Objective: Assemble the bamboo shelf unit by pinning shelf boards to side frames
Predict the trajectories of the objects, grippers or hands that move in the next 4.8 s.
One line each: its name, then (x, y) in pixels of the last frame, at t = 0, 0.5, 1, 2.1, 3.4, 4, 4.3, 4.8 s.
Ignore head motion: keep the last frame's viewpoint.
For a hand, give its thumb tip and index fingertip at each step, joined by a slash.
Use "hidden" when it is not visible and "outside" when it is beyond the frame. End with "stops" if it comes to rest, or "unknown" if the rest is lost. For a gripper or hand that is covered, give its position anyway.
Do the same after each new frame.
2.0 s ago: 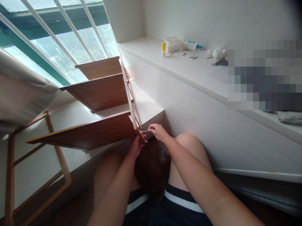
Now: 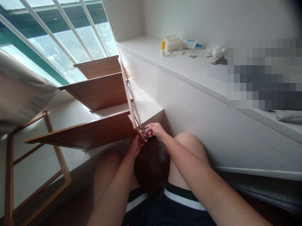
right hand: (147, 125)/(146, 128) (147, 126)/(149, 131) stops

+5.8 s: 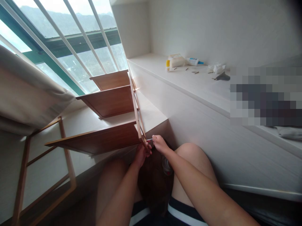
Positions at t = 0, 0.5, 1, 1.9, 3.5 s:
partly assembled bamboo shelf unit: (116, 109) (114, 110) (112, 109) (108, 114) (84, 124)
ladder-like bamboo side frame: (42, 156) (42, 156) (42, 156) (42, 156) (49, 177)
small metal hex key: (150, 139) (150, 139) (149, 140) (149, 132) hidden
left hand: (148, 142)/(150, 141) (148, 143)/(150, 142) (147, 142)/(149, 142) (145, 151)/(148, 158) (58, 209)/(65, 196)
right hand: (153, 136)/(154, 143) (153, 136)/(153, 143) (152, 135)/(153, 143) (167, 123)/(162, 129) (131, 146)/(140, 136)

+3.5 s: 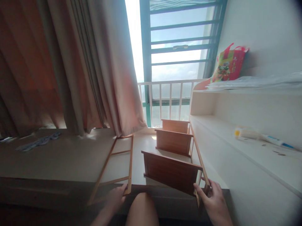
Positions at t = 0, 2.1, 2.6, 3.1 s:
partly assembled bamboo shelf unit: (174, 149) (164, 152) (164, 152) (163, 147)
ladder-like bamboo side frame: (116, 168) (122, 147) (210, 131) (247, 110)
right hand: (196, 186)/(202, 182) (181, 145)/(173, 145) (250, 135)/(249, 156) (299, 131)/outside

